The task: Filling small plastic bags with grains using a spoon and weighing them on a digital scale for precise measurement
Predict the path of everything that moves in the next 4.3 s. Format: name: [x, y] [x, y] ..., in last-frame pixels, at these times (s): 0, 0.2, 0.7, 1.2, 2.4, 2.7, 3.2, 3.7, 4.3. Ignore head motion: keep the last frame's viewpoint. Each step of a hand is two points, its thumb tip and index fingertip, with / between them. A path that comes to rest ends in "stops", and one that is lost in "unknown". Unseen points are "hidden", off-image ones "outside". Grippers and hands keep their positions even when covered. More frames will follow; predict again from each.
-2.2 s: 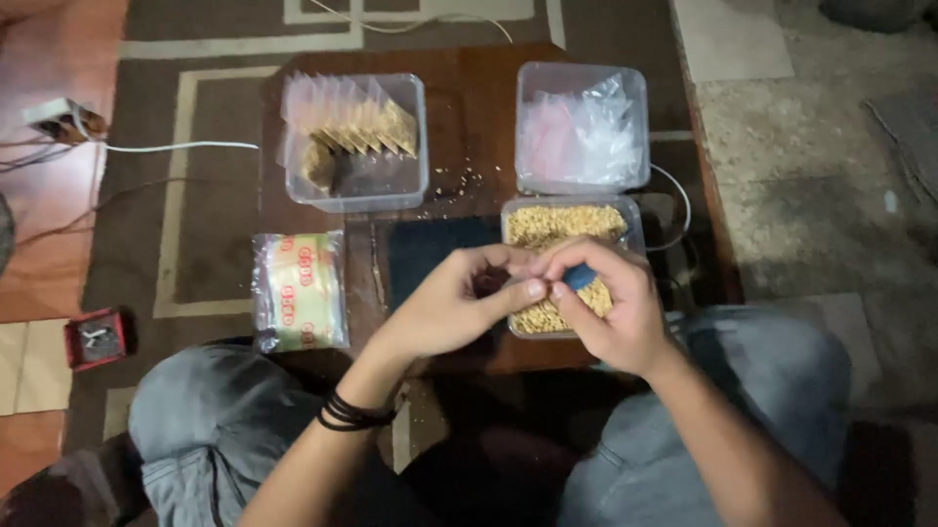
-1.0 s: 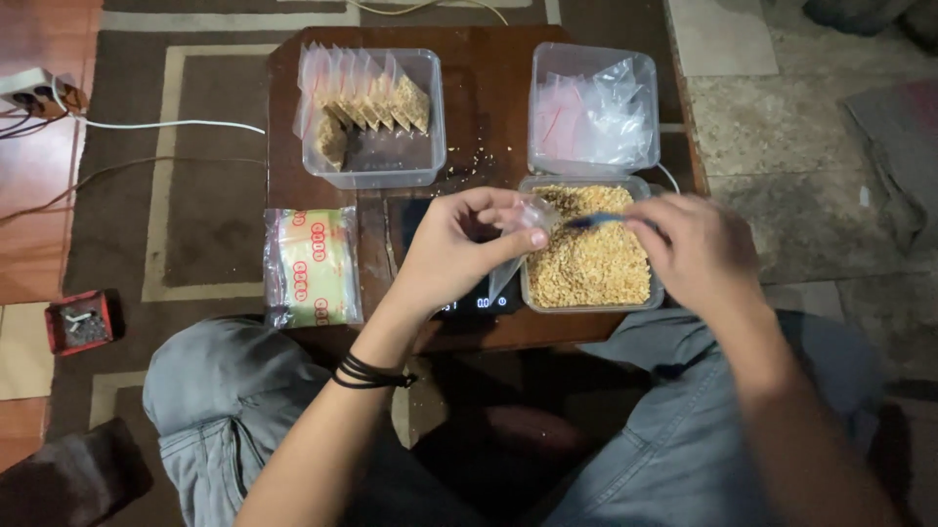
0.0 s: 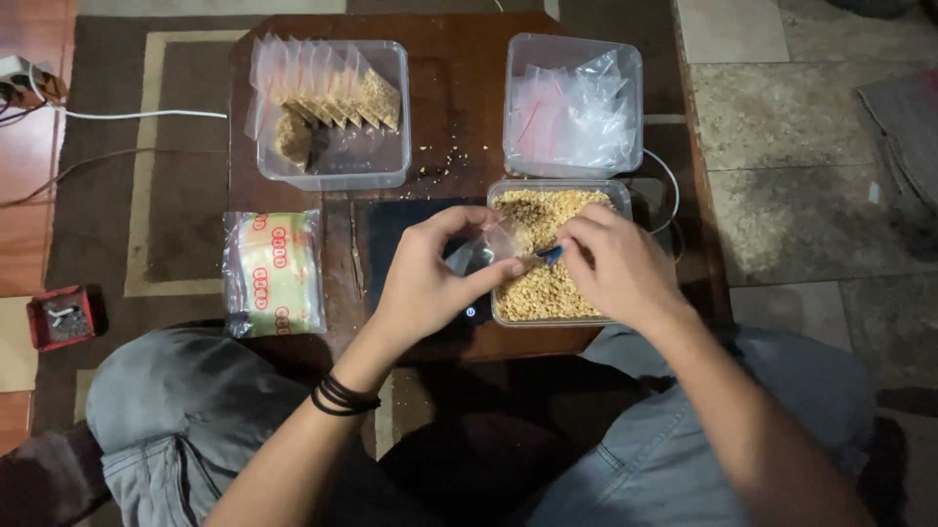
blue plastic spoon: [554, 253] [564, 253] [587, 235] [562, 249] [584, 237] [612, 217] [569, 245] [616, 216] [621, 244]
small clear zip bag: [491, 250] [510, 251] [515, 270] [528, 269] [519, 264] [531, 271] [530, 269] [512, 247] [513, 250]
left hand: [518, 272]/[499, 225] [525, 276]/[509, 235] [533, 296]/[521, 238] [557, 295]/[542, 242] [548, 280]/[522, 230] [564, 293]/[540, 240] [558, 291]/[542, 238] [537, 266]/[516, 214] [539, 266]/[516, 213]
right hand: [567, 245]/[568, 254] [570, 242]/[572, 248] [605, 225]/[600, 230] [573, 228]/[557, 233] [600, 226]/[589, 223] [636, 199]/[620, 198] [593, 235]/[575, 230] [650, 210]/[634, 201] [648, 226]/[636, 225]

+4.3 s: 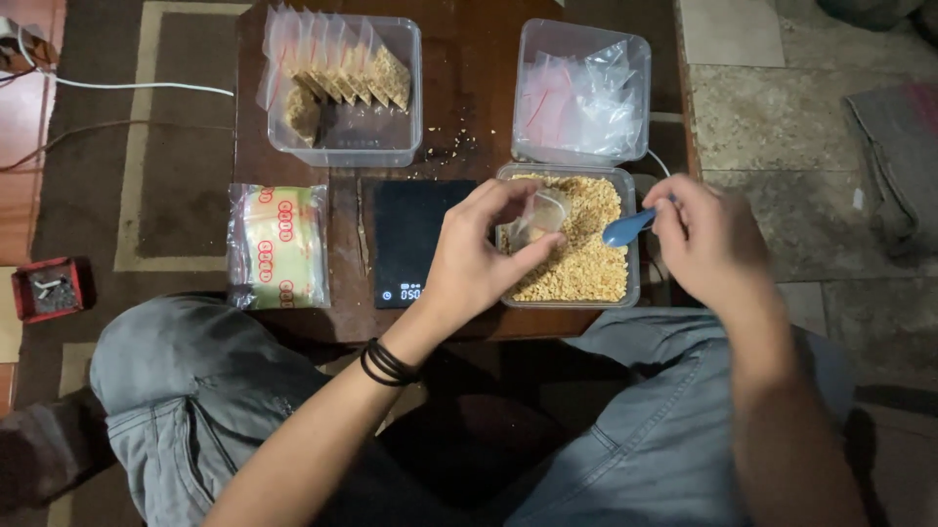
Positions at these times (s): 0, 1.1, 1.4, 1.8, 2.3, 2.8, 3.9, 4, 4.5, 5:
blue plastic spoon: [635, 225] [634, 209] [617, 217] [638, 202] [571, 242] [591, 238] [616, 207] [637, 200] [590, 248] [580, 259]
small clear zip bag: [533, 224] [556, 245] [555, 247] [538, 232] [530, 217] [536, 224] [543, 235] [542, 236] [534, 218] [537, 221]
left hand: [558, 240]/[538, 187] [574, 274]/[568, 212] [575, 278]/[570, 215] [562, 257]/[550, 196] [553, 235]/[531, 181] [554, 247]/[534, 189] [566, 260]/[555, 200] [567, 258]/[556, 198] [554, 236]/[533, 180] [556, 240]/[535, 189]
right hand: [662, 207]/[650, 207] [659, 193]/[640, 192] [642, 202]/[623, 199] [691, 183]/[665, 182] [602, 236]/[583, 225] [606, 225]/[594, 224] [661, 203]/[635, 199] [693, 186]/[668, 182] [616, 236]/[599, 238] [598, 243]/[588, 243]

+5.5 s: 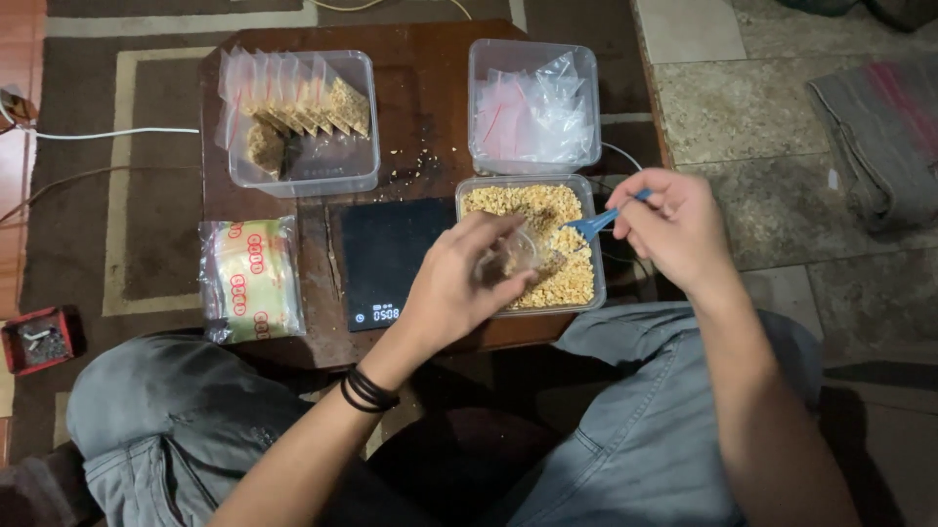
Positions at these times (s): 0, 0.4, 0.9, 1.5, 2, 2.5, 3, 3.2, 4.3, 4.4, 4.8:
blue plastic spoon: [598, 222] [543, 236] [559, 235] [546, 252] [593, 214] [560, 213] [558, 255] [559, 264] stops
small clear zip bag: [510, 255] [518, 257] [497, 232] [488, 233] [509, 251] [511, 246] [512, 238] [512, 239] [530, 228] stops
left hand: [535, 279]/[525, 219] [538, 277]/[528, 218] [516, 248]/[496, 205] [503, 242]/[483, 203] [530, 267]/[515, 207] [528, 265]/[512, 202] [530, 257]/[502, 194] [535, 255]/[497, 194] [533, 270]/[502, 261] [531, 267]/[500, 260] [535, 266]/[511, 253]
right hand: [626, 207]/[613, 203] [570, 229]/[554, 220] [590, 219]/[576, 217] [567, 234]/[557, 234] [627, 203]/[614, 198] [616, 205]/[595, 198] [586, 241]/[582, 220] [518, 281]/[527, 233] [533, 251]/[539, 216] [532, 261]/[537, 218] [533, 248]/[532, 219]

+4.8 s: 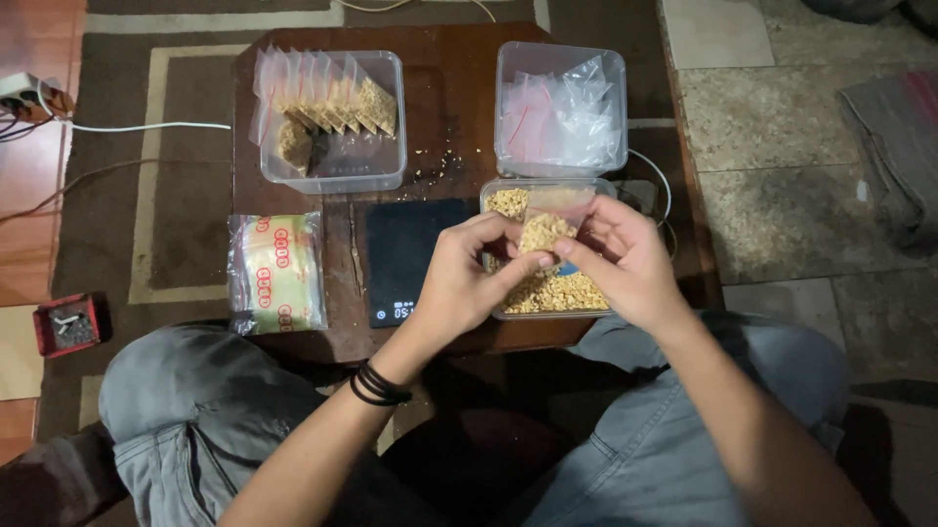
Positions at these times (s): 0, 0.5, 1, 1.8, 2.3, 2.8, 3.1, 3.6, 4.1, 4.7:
small clear zip bag: [551, 224] [548, 234] [546, 240] [546, 257] [424, 166] [310, 140] [320, 142] [316, 140] [306, 137] hidden
left hand: [551, 263]/[527, 250] [542, 253]/[536, 229] [543, 261]/[536, 234] [545, 248]/[541, 244] [402, 150]/[400, 156] [270, 135]/[258, 139] [308, 132]/[269, 129] [291, 133]/[269, 129] [305, 128]/[253, 108] [299, 138]/[237, 46]
right hand: [549, 245]/[549, 216] [543, 247]/[544, 217] [546, 241]/[547, 220] [546, 246]/[545, 239] [619, 188]/[612, 184] [585, 200]/[585, 193] [573, 209]/[572, 202] [568, 218]/[566, 216] [562, 230]/[552, 223] [414, 214]/[392, 166]

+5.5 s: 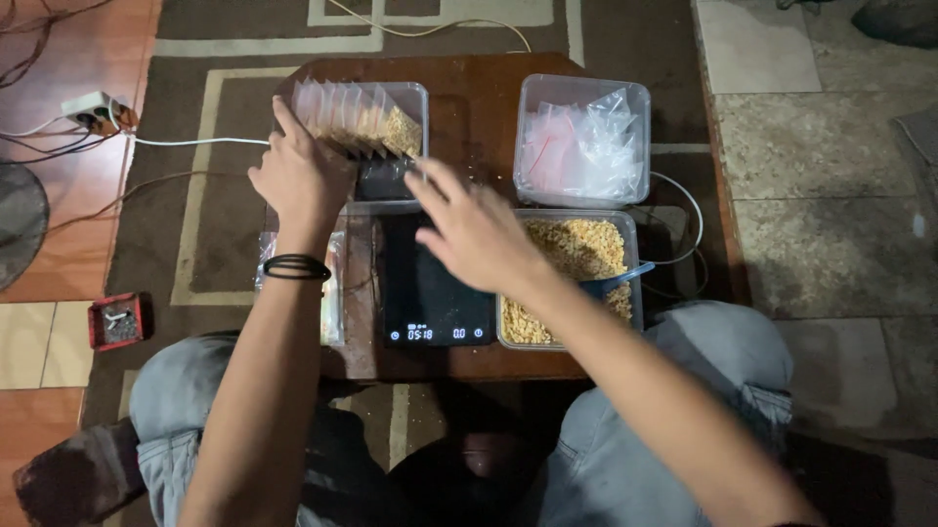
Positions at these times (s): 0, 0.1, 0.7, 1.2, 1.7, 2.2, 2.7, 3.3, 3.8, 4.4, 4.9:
small clear zip bag: hidden hidden [592, 144] [584, 152] [551, 286] [556, 267] [531, 246] [557, 288] [537, 289] [509, 273] [521, 345]
left hand: [318, 148]/[269, 99] [350, 159]/[267, 98] [319, 155]/[262, 89] [375, 161]/[276, 61] [522, 312]/[516, 321] [538, 303]/[523, 335] [510, 268]/[515, 299] [524, 296]/[505, 235] [526, 307]/[525, 300] [463, 273]/[470, 286] [501, 295]/[505, 299]
right hand: [422, 223]/[410, 168] [456, 180]/[449, 138] [595, 180]/[591, 138] [600, 146]/[600, 142] [548, 259]/[528, 245] [576, 219]/[553, 219] [531, 277]/[535, 231] [556, 262]/[560, 243] [550, 290]/[525, 270] [538, 300]/[527, 277] [518, 302]/[517, 266]

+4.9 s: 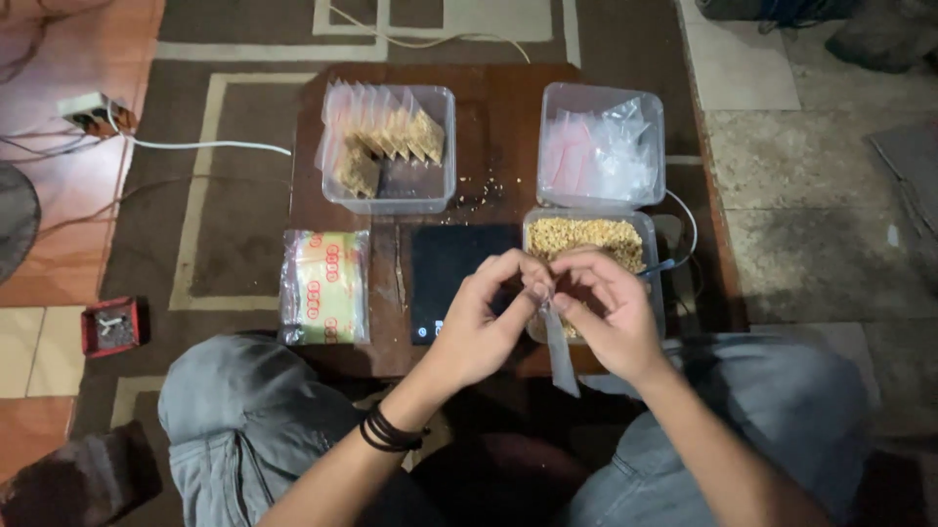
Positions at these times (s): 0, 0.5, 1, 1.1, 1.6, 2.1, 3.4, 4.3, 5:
blue plastic spoon: [645, 272] [645, 272] [645, 272] [645, 272] [645, 272] [645, 272] [645, 272] [664, 233] hidden
small clear zip bag: [558, 340] [551, 336] [579, 266] [576, 262] [569, 258] [566, 256] [535, 288] [532, 282] [527, 277]
left hand: [542, 291]/[547, 295] [543, 291]/[556, 295] [550, 286]/[541, 283] [547, 276]/[534, 270] [530, 265]/[528, 272] [533, 264]/[526, 264] [556, 307]/[548, 277] [555, 305]/[542, 257] [555, 303]/[537, 257]
right hand: [551, 300]/[550, 266] [549, 308]/[559, 306] [611, 248]/[619, 258] [606, 246]/[613, 257] [597, 260]/[615, 259] [598, 258]/[612, 260] [641, 254]/[638, 230] [674, 239]/[675, 223] [633, 236]/[630, 226]

